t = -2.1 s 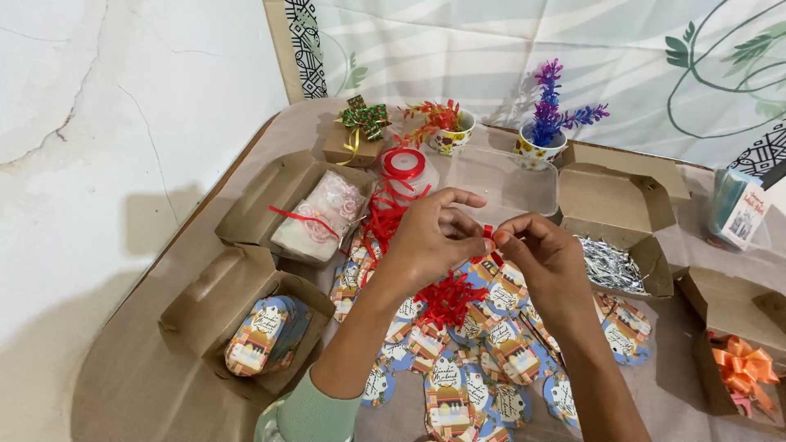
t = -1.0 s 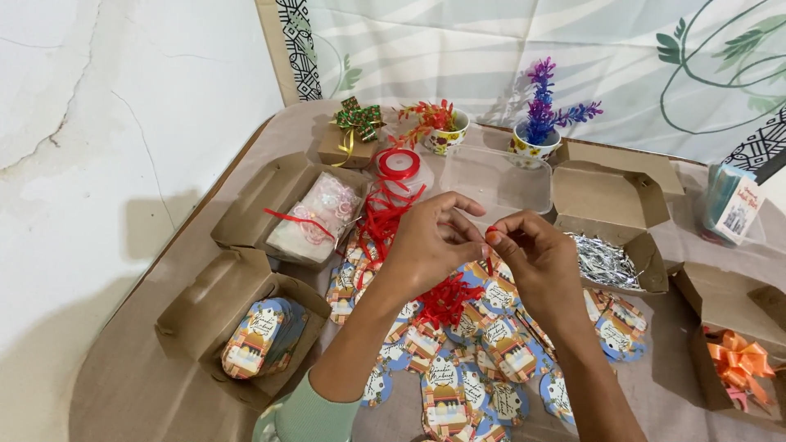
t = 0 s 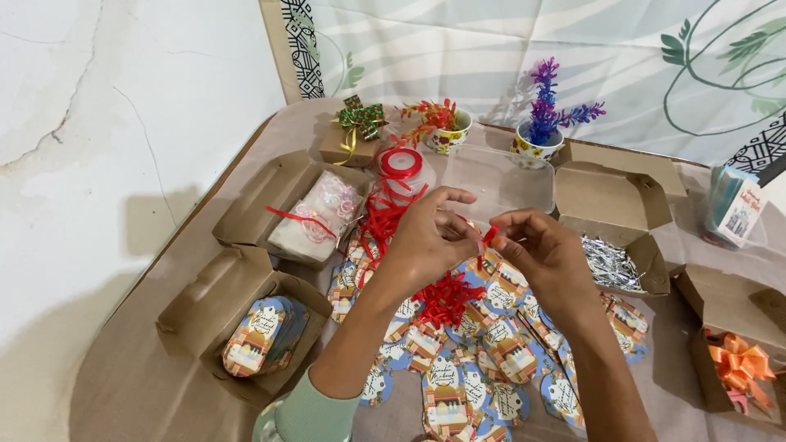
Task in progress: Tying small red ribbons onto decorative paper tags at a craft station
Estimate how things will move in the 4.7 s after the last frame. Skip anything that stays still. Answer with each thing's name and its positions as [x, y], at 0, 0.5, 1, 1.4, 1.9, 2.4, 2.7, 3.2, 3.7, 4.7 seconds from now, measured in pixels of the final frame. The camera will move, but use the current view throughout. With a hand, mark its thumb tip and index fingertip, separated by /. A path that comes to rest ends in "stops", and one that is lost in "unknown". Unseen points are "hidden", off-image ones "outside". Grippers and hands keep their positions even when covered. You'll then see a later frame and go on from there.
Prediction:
small red ribbon bow: [485, 241] [484, 239] [476, 255] hidden hidden hidden hidden hidden hidden hidden
thin red ribbon strip: hidden hidden hidden hidden hidden hidden hidden [462, 212] [484, 219] [483, 242]
left hand: [485, 249]/[475, 202] [476, 244]/[470, 204] [467, 258]/[467, 231] [456, 299]/[464, 282] [424, 270]/[417, 267] [417, 267]/[415, 265] [417, 265]/[416, 262] [467, 220]/[465, 212] [493, 230]/[488, 223] [470, 258]/[476, 255]
right hand: [495, 241]/[488, 227] [489, 256]/[480, 231] [506, 248]/[500, 230] [505, 249]/[496, 238] [501, 250]/[493, 242] [472, 287]/[449, 275] [467, 297]/[446, 289] [470, 244]/[482, 209] [483, 240]/[484, 229] [508, 234]/[500, 234]

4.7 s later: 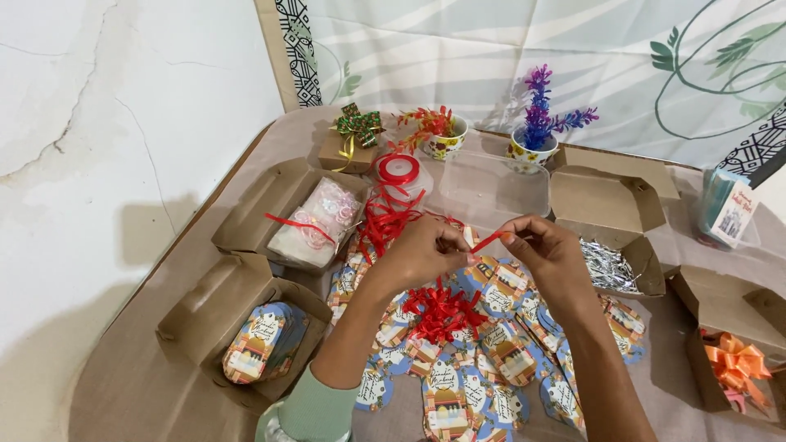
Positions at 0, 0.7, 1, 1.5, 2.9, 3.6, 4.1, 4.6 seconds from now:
thin red ribbon strip: [480, 246] [477, 261] [475, 260] [476, 260] [474, 234] [463, 231] [473, 235] [490, 230]
left hand: [467, 261]/[473, 258] [477, 259]/[484, 243] [473, 266]/[479, 262] [466, 262]/[472, 236] [469, 210]/[473, 225] [462, 204]/[467, 215] [467, 207]/[472, 217] [488, 236]/[482, 231]
right hand: [504, 237]/[497, 237] [488, 251]/[482, 259] [486, 257]/[484, 268] [496, 251]/[495, 264] [486, 256]/[482, 264] [500, 247]/[496, 251] [514, 245]/[509, 254] [514, 233]/[504, 229]

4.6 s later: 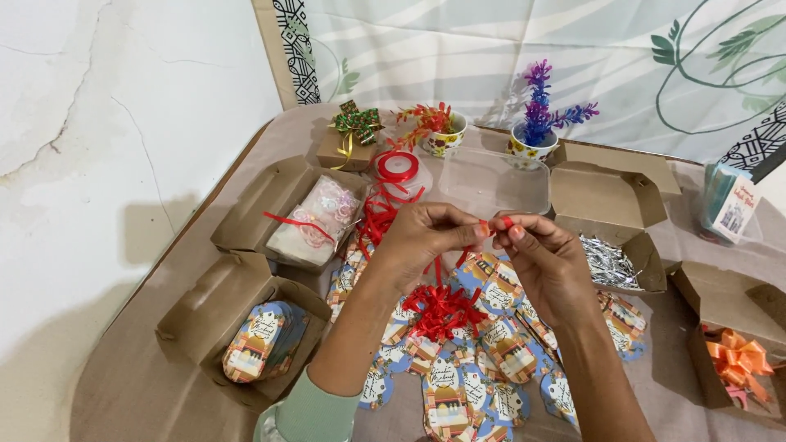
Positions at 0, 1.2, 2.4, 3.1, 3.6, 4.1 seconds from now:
thin red ribbon strip: [489, 227] [486, 229] [478, 237] [463, 241] [454, 242] [468, 235]
left hand: [486, 233]/[481, 228] [482, 230]/[482, 221] [477, 221]/[475, 212] [477, 218]/[475, 211] [471, 211]/[467, 203] [463, 207]/[460, 200]
right hand: [512, 229]/[503, 226] [489, 242]/[487, 227] [481, 250]/[484, 240] [486, 256]/[482, 252] [484, 257]/[469, 246] [476, 257]/[470, 244]

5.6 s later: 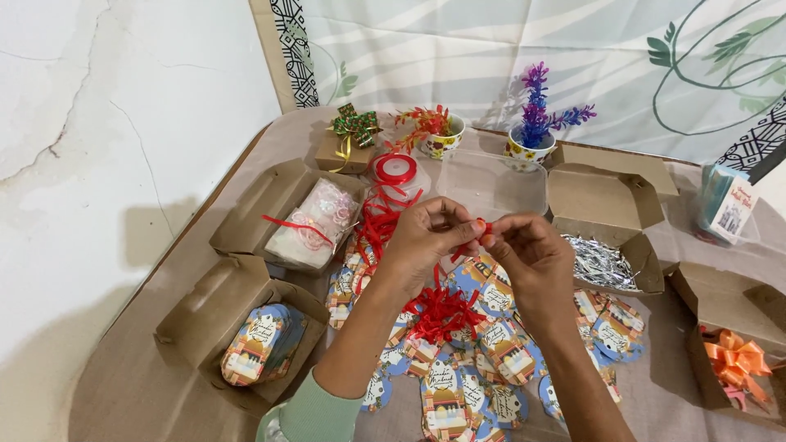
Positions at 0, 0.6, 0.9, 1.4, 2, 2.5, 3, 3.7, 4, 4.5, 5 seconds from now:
thin red ribbon strip: [483, 230] [483, 232] [478, 231] [475, 234] [482, 235] [480, 243] stops
left hand: [481, 225]/[471, 222] [482, 237]/[481, 226] [475, 235]/[478, 224] [473, 236]/[476, 226] [481, 242]/[481, 231] [475, 246]/[476, 236] [474, 244]/[470, 234] [479, 249]/[478, 235] [478, 248]/[479, 236] [475, 247]/[479, 239] [470, 246]/[473, 239]
right hand: [487, 239]/[488, 228] [485, 237]/[486, 230] [484, 236]/[481, 232] [482, 240]/[478, 236] [487, 242]/[488, 226] [477, 250]/[476, 242] [483, 246]/[473, 243] [482, 250]/[480, 237] [480, 250]/[480, 239] [485, 247]/[482, 239] [491, 243]/[477, 236]

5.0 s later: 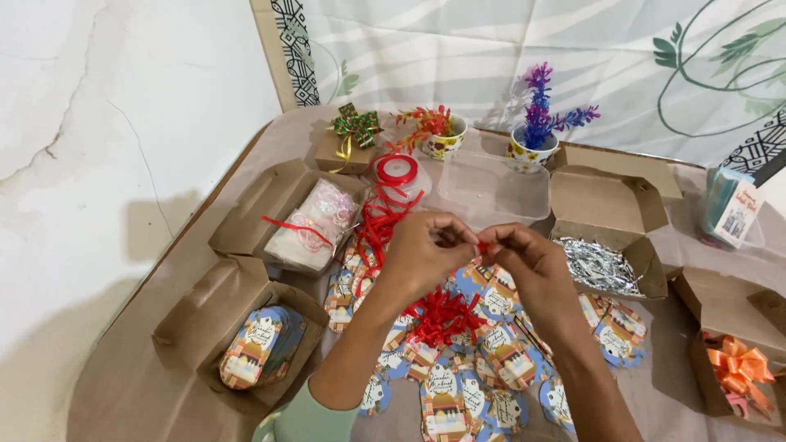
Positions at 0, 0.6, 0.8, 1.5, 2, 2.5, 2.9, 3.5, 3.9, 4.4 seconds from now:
left hand: [472, 251]/[476, 243] [471, 253]/[475, 245] [469, 253]/[474, 246] [476, 255]/[475, 243] [480, 253]/[476, 241] [475, 247]/[473, 237] [481, 249]/[477, 236] [482, 245]/[480, 230] [478, 236]/[477, 227] [482, 237]/[478, 228]
right hand: [493, 247]/[479, 240] [481, 251]/[476, 238] [479, 252]/[477, 240] [479, 250]/[486, 244] [483, 248]/[484, 241] [504, 233]/[491, 225] [486, 246]/[484, 236] [491, 242]/[486, 240] [502, 236]/[496, 233] [492, 239]/[484, 236]

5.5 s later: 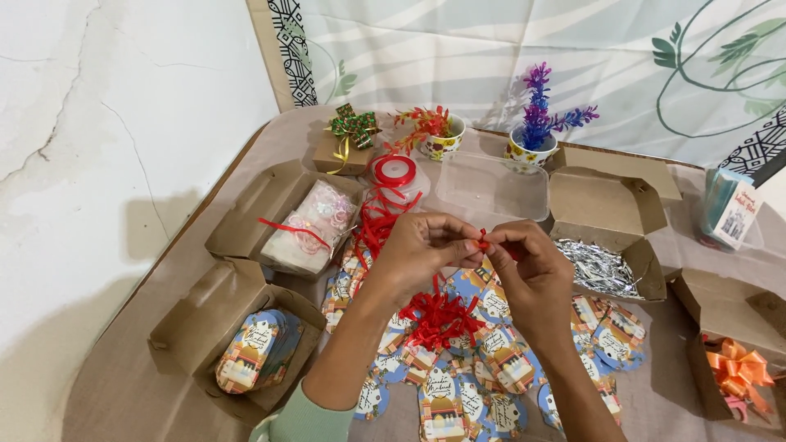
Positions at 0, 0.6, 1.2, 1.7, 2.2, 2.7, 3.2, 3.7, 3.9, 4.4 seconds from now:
right hand: [490, 244]/[487, 239] [488, 249]/[483, 242] [476, 260]/[476, 250] [485, 253]/[483, 245] [492, 245]/[487, 239] [491, 246]/[491, 237] [488, 246]/[490, 236] [494, 244]/[491, 237] stops

